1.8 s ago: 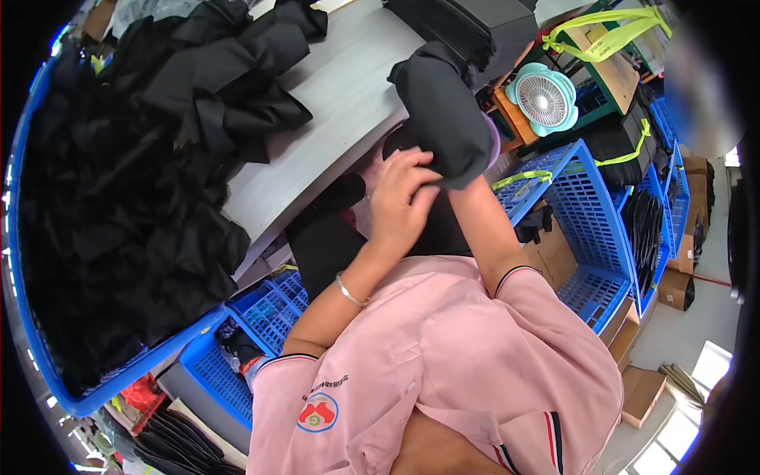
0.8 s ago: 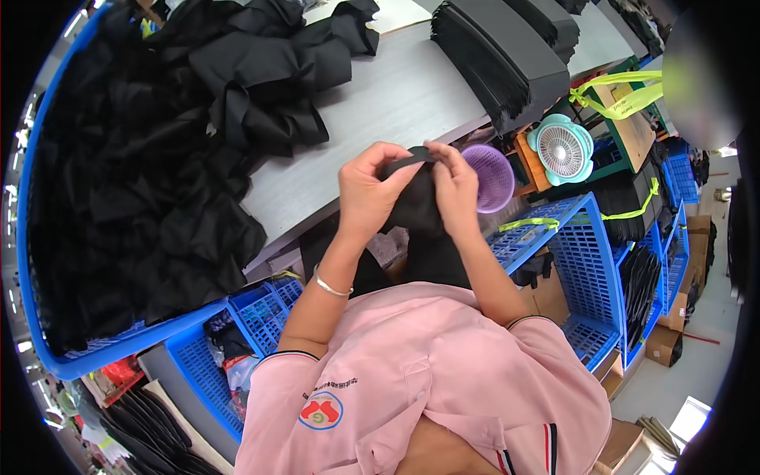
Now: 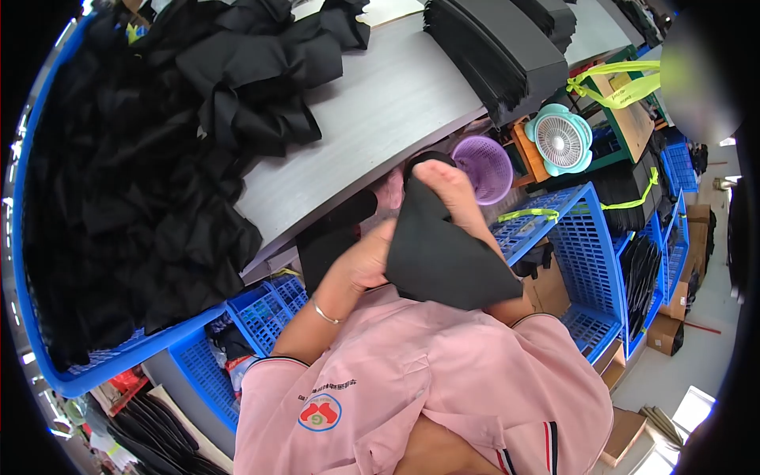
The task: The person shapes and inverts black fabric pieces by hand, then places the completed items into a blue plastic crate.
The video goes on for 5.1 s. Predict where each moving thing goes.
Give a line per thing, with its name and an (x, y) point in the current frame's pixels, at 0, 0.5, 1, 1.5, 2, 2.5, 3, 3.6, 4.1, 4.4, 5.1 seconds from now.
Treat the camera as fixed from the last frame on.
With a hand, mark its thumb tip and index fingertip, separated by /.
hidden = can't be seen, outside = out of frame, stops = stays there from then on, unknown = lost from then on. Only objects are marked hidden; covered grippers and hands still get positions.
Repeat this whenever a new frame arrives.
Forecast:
black fabric pouch with strap: (437, 252) (389, 222) (348, 226) (369, 205) (364, 198) (376, 110) (389, 89) (379, 86) (386, 108) (384, 98) (379, 100)
left hand: (416, 226)/(434, 224) (382, 158)/(397, 142) (371, 157)/(383, 142) (371, 200)/(385, 185) (346, 197)/(353, 179) (356, 171)/(358, 158) (380, 130)/(384, 123) (399, 126)/(392, 116) (361, 131)/(356, 119) (375, 140)/(374, 117) (341, 124)/(350, 89)
right hand: (413, 176)/(406, 184) (378, 241)/(373, 238) (413, 205)/(398, 201) (429, 160)/(431, 132) (427, 214)/(434, 202) (439, 82)/(448, 67) (403, 138)/(407, 120) (397, 140)/(399, 128) (420, 113)/(405, 109) (411, 127)/(417, 122) (431, 111)/(427, 104)

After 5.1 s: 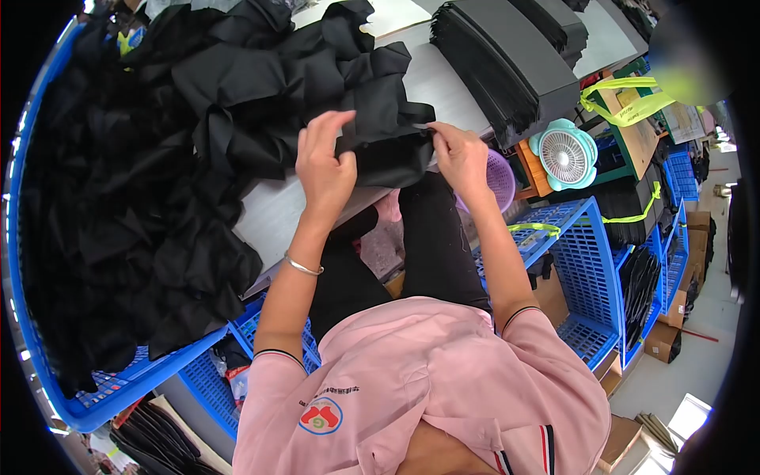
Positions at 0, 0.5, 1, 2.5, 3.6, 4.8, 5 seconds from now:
black fabric pouch with strap: (382, 125) (395, 123) (395, 112) (395, 112) (415, 117) (437, 158) (437, 159)
stiff dark gray panel: (522, 45) (522, 45) (518, 39) (400, 223) hidden hidden hidden
left hand: (342, 152)/(352, 114) (391, 123)/(388, 118) (409, 148)/(395, 107) (418, 232)/(419, 200) (428, 214)/(468, 186) (419, 231)/(436, 200) (418, 236)/(438, 205)
right hand: (436, 136)/(433, 128) (440, 129)/(450, 129) (523, 70)/(534, 59) (450, 262)/(464, 238) (419, 187)/(425, 185) (456, 176)/(437, 171) (457, 174)/(438, 169)

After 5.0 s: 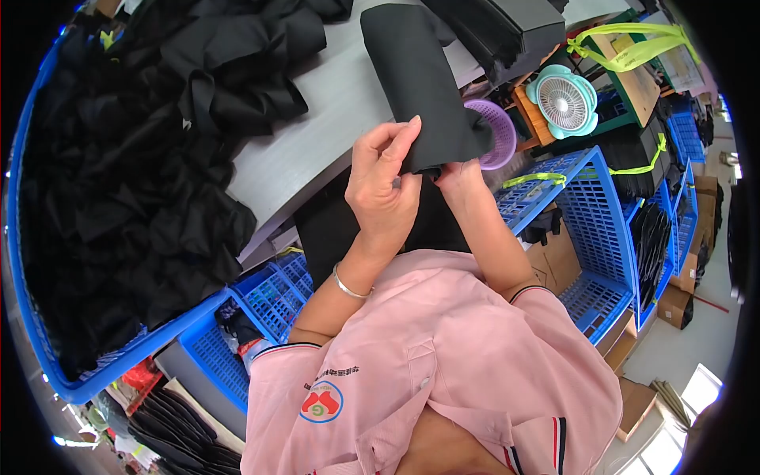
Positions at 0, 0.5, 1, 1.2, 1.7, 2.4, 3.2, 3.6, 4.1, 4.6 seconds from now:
black fabric pouch with strap: (422, 93) (419, 80) (413, 76) (410, 73) (401, 58) (395, 153) (399, 164) (382, 135) (377, 129) (392, 127)
left hand: (405, 162)/(419, 121) (378, 161)/(371, 131) (382, 153)/(389, 148) (395, 154)/(400, 157) (397, 152)/(404, 154) (369, 185)/(378, 166) (406, 189)/(391, 170) (373, 143)/(365, 121) (362, 135)/(377, 100) (417, 157)/(419, 131)
right hand: (442, 103)/(423, 101) (421, 104)/(418, 91) (392, 135)/(394, 114) (385, 145)/(383, 117) (379, 135)/(377, 118) (456, 199)/(466, 192) (430, 168)/(437, 160) (406, 127)/(407, 112) (409, 101)/(433, 88) (431, 183)/(431, 164)

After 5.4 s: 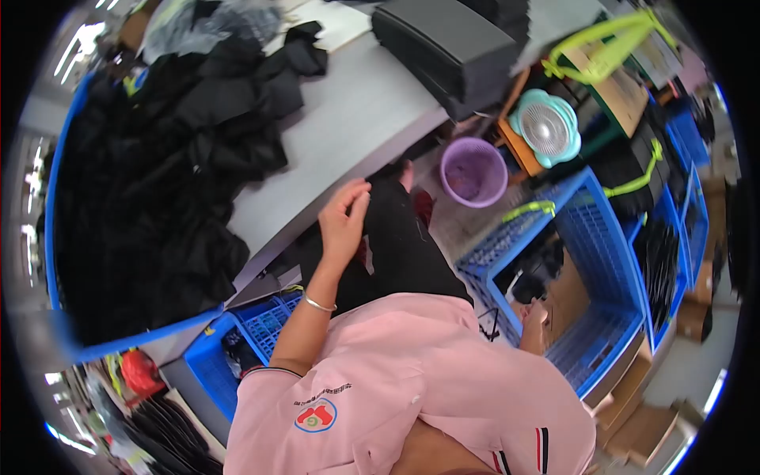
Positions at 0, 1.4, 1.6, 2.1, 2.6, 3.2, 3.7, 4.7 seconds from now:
black fabric pouch with strap: hidden (311, 125) (319, 127) (376, 192) (403, 233) (397, 178) (371, 182) (303, 239)
left hand: (361, 195)/(361, 184) (280, 162)/(258, 142) (327, 175)/(321, 157) (416, 252)/(417, 246) (359, 197)/(355, 190) (418, 247)/(403, 219) (326, 154)/(333, 155) (251, 185)/(270, 187)
right hand: (533, 295)/(533, 297) (326, 173)/(333, 170) (334, 197)/(324, 181) (365, 145)/(362, 130) (372, 152)/(366, 140) (368, 141)/(365, 128) (345, 199)/(342, 187) (328, 211)/(315, 207)

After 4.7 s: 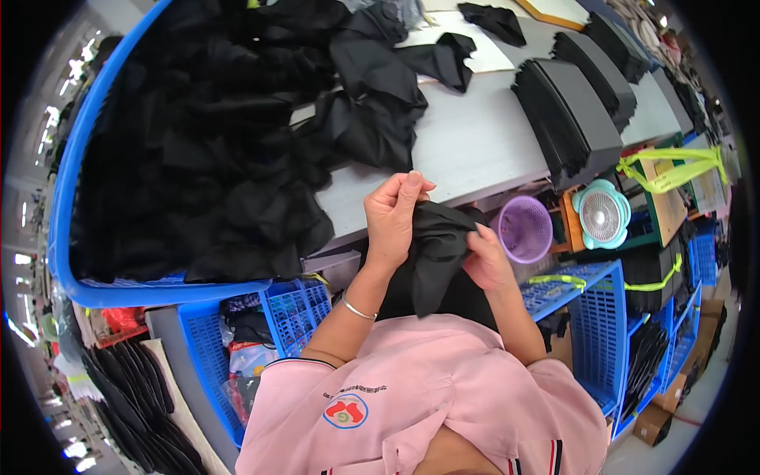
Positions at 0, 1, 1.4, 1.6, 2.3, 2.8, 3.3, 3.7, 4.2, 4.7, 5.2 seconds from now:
black fabric pouch with strap: (437, 249) (476, 262) (472, 244) (474, 243) (455, 164) (448, 170) (437, 212) (439, 235) (441, 256) (438, 265) (451, 246)
left hand: (415, 174)/(428, 185) (477, 254)/(488, 248) (456, 220)/(462, 211) (466, 228)/(471, 218) (448, 194)/(449, 186) (446, 203)/(443, 192) (448, 229)/(452, 210) (458, 215)/(474, 195) (460, 260)/(471, 228) (462, 267)/(469, 235) (467, 263)/(470, 231)
right hand: (467, 231)/(447, 221) (460, 202)/(461, 223) (496, 194)/(492, 211) (490, 196)/(489, 212) (451, 214)/(447, 213) (450, 198)/(454, 183) (418, 283)/(414, 268) (444, 306)/(439, 291) (487, 234)/(512, 203) (492, 238)/(493, 236) (524, 215)/(508, 199)

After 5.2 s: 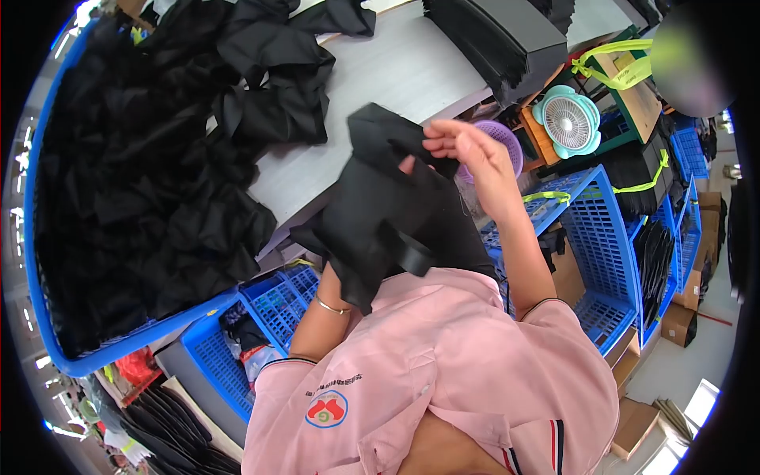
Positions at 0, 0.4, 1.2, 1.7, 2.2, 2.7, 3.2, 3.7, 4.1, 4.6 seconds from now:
black fabric pouch with strap: (378, 202) (371, 202) (364, 102) (378, 89) (372, 77) (374, 72) (375, 67) (365, 76) stops
stiff dark gray panel: (520, 21) (520, 21) (520, 21) (520, 21) (520, 21) (520, 21) (520, 21) (520, 21) (498, 4) (455, 55)
left hand: (404, 215)/(398, 179) (400, 205)/(394, 171) (336, 164)/(338, 156) (382, 116)/(387, 107) (408, 126)/(399, 116) (340, 101)/(322, 88) (360, 109)/(346, 88) (330, 104)/(321, 81) (394, 136)/(389, 122) (422, 141)/(423, 122)
right hand: (451, 144)/(431, 131) (421, 173)/(415, 145) (444, 103)/(444, 105) (398, 132)/(400, 125) (415, 122)/(414, 114) (419, 101)/(423, 84) (422, 93)/(434, 70) (466, 87)/(468, 67) (509, 32)/(518, 24) (471, 121)/(479, 116)

